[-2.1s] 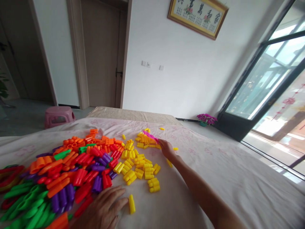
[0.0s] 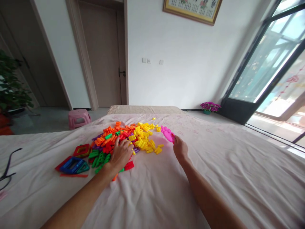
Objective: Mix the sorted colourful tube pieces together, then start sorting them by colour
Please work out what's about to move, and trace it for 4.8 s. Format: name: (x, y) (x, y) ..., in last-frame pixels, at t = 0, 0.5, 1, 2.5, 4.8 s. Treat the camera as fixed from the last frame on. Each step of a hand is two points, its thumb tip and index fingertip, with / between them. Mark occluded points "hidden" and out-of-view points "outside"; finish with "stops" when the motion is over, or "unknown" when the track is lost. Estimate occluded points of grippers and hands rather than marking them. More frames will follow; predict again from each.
pink paw-shaped plastic scoop: (168, 134) (163, 138) (168, 136) hidden (146, 129)
pile of colourful tube pieces: (125, 144) (124, 146) (123, 146) (127, 145) (130, 149)
left hand: (133, 150)/(134, 149) (104, 142)/(107, 137) (102, 142)/(102, 136) (116, 140)/(111, 133) (125, 127)/(126, 126)
right hand: (174, 139)/(172, 137) (170, 142)/(168, 142) (175, 140)/(173, 143) unknown

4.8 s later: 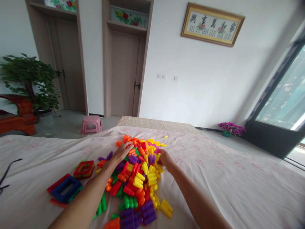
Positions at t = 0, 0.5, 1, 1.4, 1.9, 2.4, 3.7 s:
pink paw-shaped plastic scoop: (156, 151) (151, 144) (143, 146) (175, 166) (160, 169) (152, 161) (163, 183)
pile of colourful tube pieces: (135, 175) (137, 181) (133, 182) (134, 179) (136, 180) (135, 182) (132, 177)
right hand: (158, 156)/(155, 155) (155, 151)/(154, 149) (151, 149)/(150, 145) (179, 169)/(178, 167) (161, 177)/(160, 175) (153, 164)/(151, 161) (169, 197)/(168, 194)

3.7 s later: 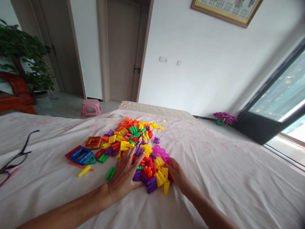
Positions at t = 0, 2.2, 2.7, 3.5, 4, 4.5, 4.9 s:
pink paw-shaped plastic scoop: (161, 155) (151, 126) (145, 126) (163, 121) (148, 119) (139, 117) (136, 126)
pile of colourful tube pieces: (134, 151) (131, 156) (130, 159) stops
left hand: (141, 181)/(145, 155) (139, 124)/(139, 121) (132, 133)/(137, 133) unknown
right hand: (165, 164)/(165, 162) (152, 129)/(150, 127) (157, 130)/(154, 124) (169, 123)/(166, 123) (154, 121)/(153, 122) (146, 118)/(145, 120) (146, 123)/(145, 124)

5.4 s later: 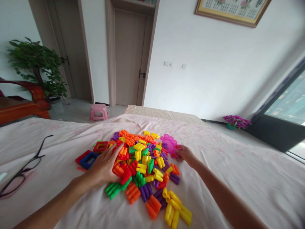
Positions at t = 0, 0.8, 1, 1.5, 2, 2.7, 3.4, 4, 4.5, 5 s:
pink paw-shaped plastic scoop: (169, 145) (154, 132) (150, 131) (174, 144) (171, 144) (172, 145) (168, 147) (169, 145) (167, 147) (175, 149)
pile of colourful tube pieces: (142, 169) (144, 171) (143, 171) (141, 170) (139, 170) (142, 170) (142, 171) (143, 171) (144, 169) (147, 165)
left hand: (119, 177)/(122, 145) (144, 164)/(143, 143) (128, 153)/(132, 145) unknown
right hand: (174, 151)/(174, 149) (159, 142)/(159, 140) (157, 139)/(156, 137) (176, 151)/(176, 151) (174, 152)/(174, 152) (176, 152)/(177, 147) (174, 155)/(173, 148) (174, 155)/(173, 148) (172, 156)/(170, 150) unknown

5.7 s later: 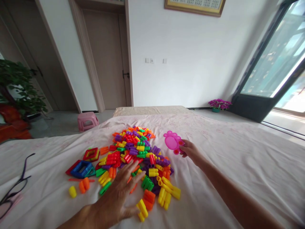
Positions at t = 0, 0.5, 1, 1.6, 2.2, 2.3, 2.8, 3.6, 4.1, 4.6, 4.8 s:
pink paw-shaped plastic scoop: (173, 141) (169, 162) (158, 149) (171, 148) (169, 179) (164, 177) (150, 161) (166, 141) (154, 149) (151, 150) (147, 130)
pile of colourful tube pieces: (137, 159) (138, 157) (133, 152) (131, 155) (132, 154) (132, 153) (129, 150) (131, 151) (133, 153) (132, 150) (130, 150)
left hand: (136, 203)/(143, 172) (155, 188)/(161, 167) (144, 153)/(150, 142) (108, 179)/(109, 160) (143, 206)/(138, 168) (150, 203)/(143, 167) (141, 164)/(144, 153) (151, 200)/(151, 196) (136, 175)/(142, 159) (138, 149)/(140, 141) (132, 138)/(134, 129)
right hand: (179, 147)/(177, 141) (176, 169)/(174, 164) (161, 153)/(160, 151) (178, 153)/(176, 147) (176, 189)/(174, 179) (169, 189)/(168, 180) (152, 169)/(153, 167) (172, 148)/(170, 144) (160, 159)/(159, 157) (156, 153)/(154, 151) (151, 140)/(149, 136)

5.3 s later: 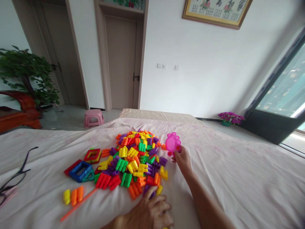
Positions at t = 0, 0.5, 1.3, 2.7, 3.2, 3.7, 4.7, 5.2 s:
pink paw-shaped plastic scoop: (173, 144) (166, 149) (166, 150) (156, 143) (176, 141) (161, 148) (163, 138) (167, 151)
pile of colourful tube pieces: (133, 160) (135, 159) (136, 157) (132, 164) (136, 163) (140, 163) stops
left hand: outside/(170, 221) (141, 170)/(143, 172) (131, 162)/(133, 150) (140, 147)/(142, 146) (126, 135)/(124, 134) unknown
right hand: (175, 151)/(175, 148) (172, 155)/(169, 153) (172, 156)/(170, 154) (158, 152)/(157, 152) (177, 147)/(177, 147) (162, 153)/(163, 155) (166, 147)/(166, 144) (174, 157)/(174, 157)

